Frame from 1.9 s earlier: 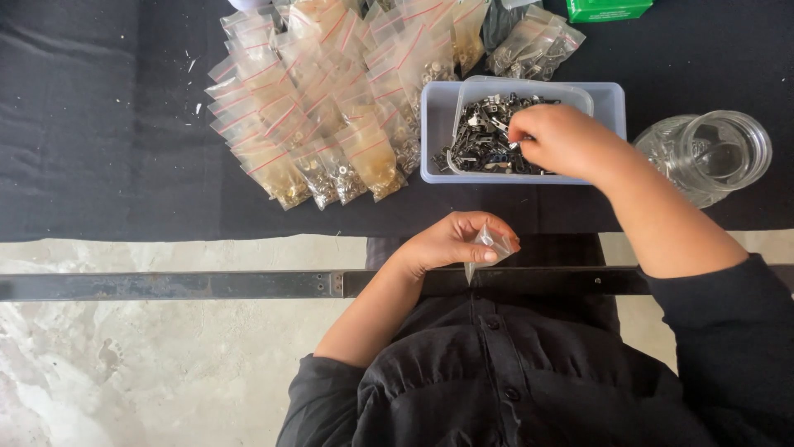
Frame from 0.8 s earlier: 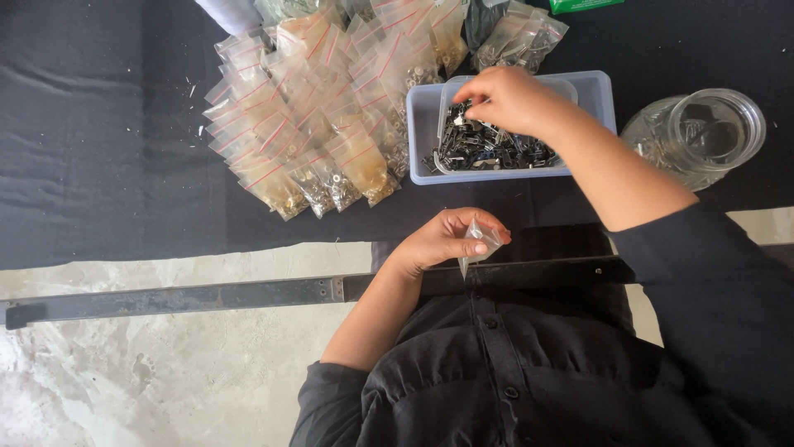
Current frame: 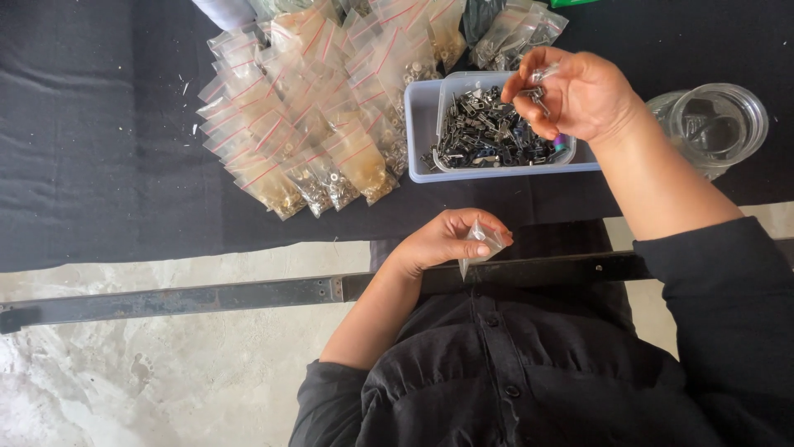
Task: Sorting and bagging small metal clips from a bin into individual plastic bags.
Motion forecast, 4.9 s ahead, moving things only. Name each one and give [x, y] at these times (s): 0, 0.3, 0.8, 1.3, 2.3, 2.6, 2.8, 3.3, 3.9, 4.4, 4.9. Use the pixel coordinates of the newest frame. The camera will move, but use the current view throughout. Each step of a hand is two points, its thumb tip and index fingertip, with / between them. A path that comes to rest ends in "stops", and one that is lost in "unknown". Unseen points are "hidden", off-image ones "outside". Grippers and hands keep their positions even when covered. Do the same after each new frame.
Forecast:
small clear zip bag: [480, 243] [479, 244] [480, 244] [480, 246] [480, 247] [479, 247] [480, 247] [481, 247] [481, 246] [462, 188] [460, 101]
handful of small metal clips: [537, 94] hidden hidden hidden hidden hidden hidden [512, 105] hidden hidden hidden
left hand: [486, 250]/[503, 233] [486, 249]/[502, 233] [486, 250]/[502, 235] [487, 251]/[503, 239] [488, 253]/[505, 239] [488, 253]/[504, 239] [487, 254]/[505, 240] [490, 255]/[506, 240] [488, 254]/[504, 239] [467, 196]/[482, 162] [476, 111]/[464, 65]
right hand: [553, 75]/[529, 78] [502, 117]/[496, 123] [499, 109]/[493, 111] [487, 120]/[477, 108] [456, 109]/[463, 95] [462, 109]/[465, 109] [472, 118]/[469, 120] [488, 81]/[506, 89] [480, 114]/[483, 120] [500, 108]/[484, 111] [492, 118]/[503, 131]

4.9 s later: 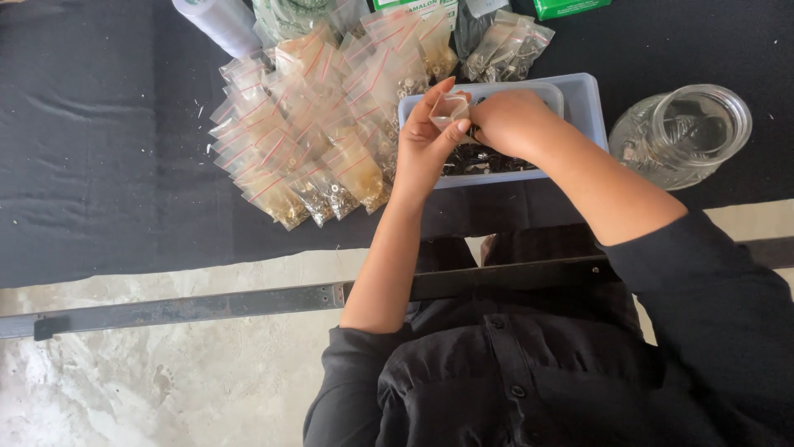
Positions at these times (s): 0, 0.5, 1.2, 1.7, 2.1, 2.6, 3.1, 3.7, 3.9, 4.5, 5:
small clear zip bag: [449, 113] [472, 129] [466, 134] [470, 129] [469, 134] [470, 132] [476, 124] [474, 125] [470, 128] [473, 119] [436, 123]
handful of small metal clips: hidden [504, 104] [483, 116] [489, 115] [487, 109] [485, 101] [483, 93] [476, 104] hidden hidden hidden
left hand: [464, 123]/[451, 80] [488, 143]/[477, 99] [487, 143]/[475, 104] [488, 142]/[478, 105] [489, 140]/[476, 126] [486, 138]/[476, 122] [491, 138]/[474, 97] [490, 139]/[479, 114] [487, 140]/[476, 101] [491, 142]/[481, 91] [430, 111]/[435, 85]
right hand: [485, 128]/[496, 139] [516, 98]/[511, 100] [478, 128]/[466, 123] [486, 126]/[464, 115] [474, 120]/[460, 124] [479, 119]/[466, 122] [482, 69]/[480, 56] [486, 103]/[459, 97] [483, 113]/[449, 102] [491, 116]/[489, 119] [509, 124]/[493, 125]

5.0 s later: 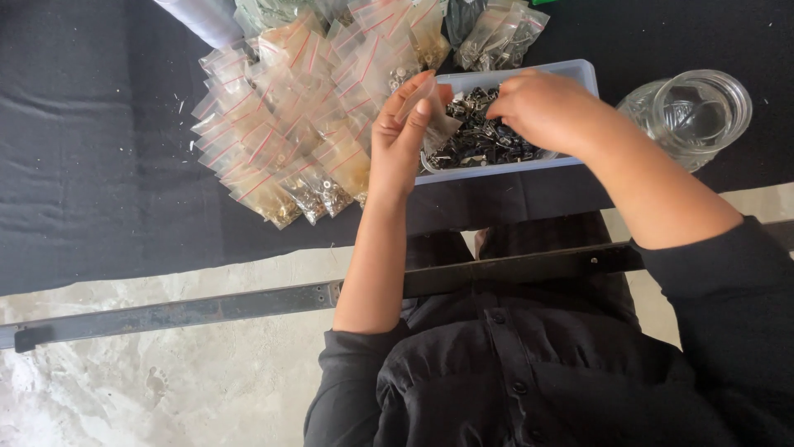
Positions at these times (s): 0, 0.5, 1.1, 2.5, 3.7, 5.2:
small clear zip bag: [431, 118] [411, 117] [407, 115] [414, 116] [405, 126] [465, 121]
left hand: [425, 105]/[429, 77] [388, 106]/[403, 75] [383, 105]/[399, 75] [393, 104]/[407, 73] [381, 111]/[398, 82] [462, 136]/[471, 84]
right hand: [505, 117]/[488, 118] [494, 116]/[493, 125] [444, 134]/[434, 133] [458, 128]/[473, 130] [453, 122]/[456, 122] [525, 106]/[501, 97]

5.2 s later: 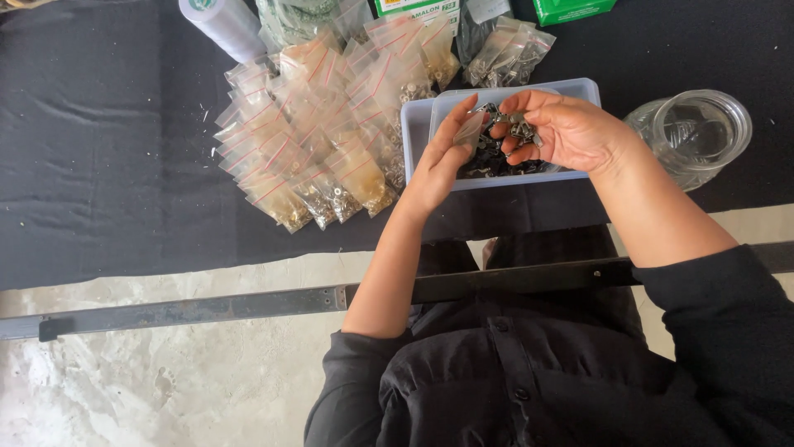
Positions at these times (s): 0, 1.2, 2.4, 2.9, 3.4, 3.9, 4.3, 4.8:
small clear zip bag: [468, 133] [467, 136] [463, 141] [465, 143] [455, 148] [463, 138] [471, 135] [469, 145]
handful of small metal clips: [521, 130] [495, 120] [474, 138] [468, 136] hidden hidden hidden hidden
left hand: [464, 147]/[473, 98] [484, 148]/[456, 91] [482, 148]/[458, 93] [485, 148]/[461, 97] [477, 146]/[434, 93] [480, 147]/[418, 91] [491, 158]/[440, 88] [491, 156]/[495, 135]
right hand: [526, 120]/[503, 111] [495, 129]/[475, 120] [485, 141]/[476, 141] [483, 126]/[455, 140] [504, 150]/[417, 119] [470, 131]/[440, 82] [490, 129]/[484, 131] [483, 132]/[470, 127]

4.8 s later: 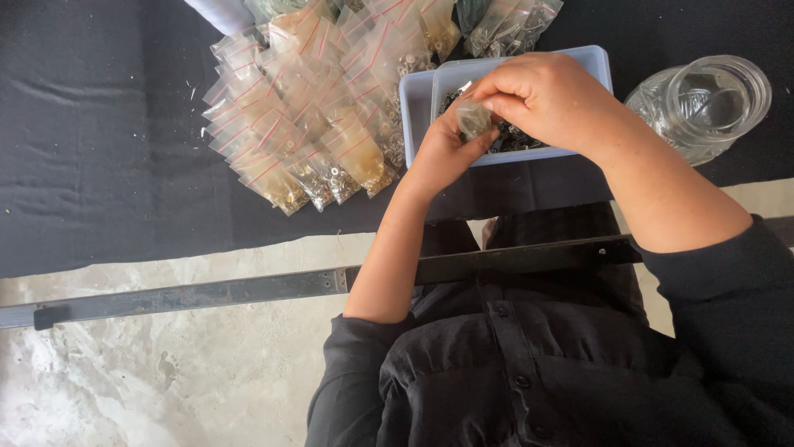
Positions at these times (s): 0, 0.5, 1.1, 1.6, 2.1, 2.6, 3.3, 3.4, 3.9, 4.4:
small clear zip bag: [473, 118] [455, 104] [444, 100] [429, 94] [422, 102] [438, 108] [452, 128] [437, 126] [407, 121] [413, 121]
handful of small metal clips: hidden hidden hidden hidden hidden [492, 95] [527, 89] hidden hidden hidden
left hand: [495, 130]/[500, 106] [480, 119]/[486, 109] [434, 106]/[461, 76] [422, 100]/[435, 72] [415, 100]/[434, 82] [423, 98]/[451, 83] [448, 119]/[447, 118] [425, 116]/[424, 119] [389, 113]/[386, 112] [397, 112]/[398, 110]
right hand: [488, 103]/[474, 98] [505, 95]/[484, 58] [492, 92]/[497, 96] [469, 92]/[468, 94] [449, 126]/[462, 128] [501, 92]/[485, 91] [516, 66]/[526, 71] [484, 88]/[488, 89] [451, 109]/[462, 112] [453, 141]/[445, 137]

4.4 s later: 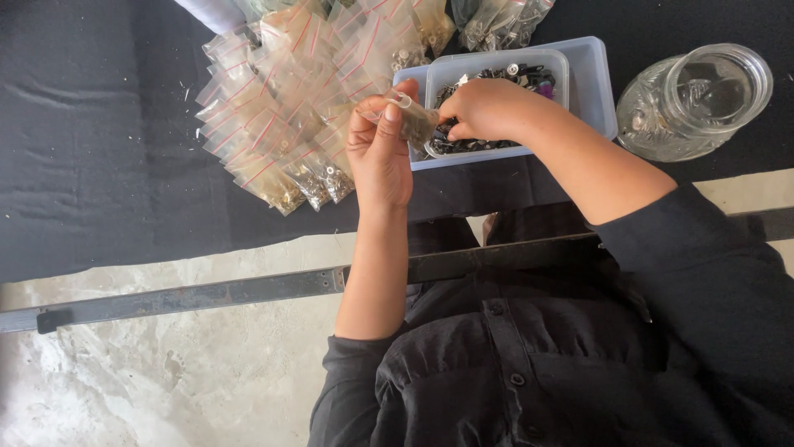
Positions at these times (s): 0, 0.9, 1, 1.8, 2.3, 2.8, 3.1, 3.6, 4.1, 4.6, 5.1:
small clear zip bag: [409, 118] [457, 114] [447, 115] [412, 108] [414, 111] [422, 110] [448, 103] [473, 107] [464, 114] stops
handful of small metal clips: hidden [540, 64] [539, 61] hidden hidden hidden [544, 63] [547, 72] [549, 80] [525, 85] [503, 90]
left hand: [393, 109]/[393, 107] [456, 111]/[458, 110] [443, 108]/[444, 104] [398, 101]/[401, 94] [400, 102]/[402, 100] [408, 98]/[414, 98] [449, 99]/[449, 91] [479, 113]/[477, 97] [456, 131]/[468, 96] [468, 118]/[470, 89] [459, 131]/[464, 92]
right hand: [451, 137]/[443, 133] [540, 50]/[529, 56] [553, 33]/[536, 39] [462, 89]/[464, 101] [439, 108]/[454, 108] [480, 85]/[475, 92] [544, 37]/[533, 40] [502, 108]/[506, 112] [537, 65]/[533, 67] [507, 107]/[500, 102] [507, 95]/[501, 100]

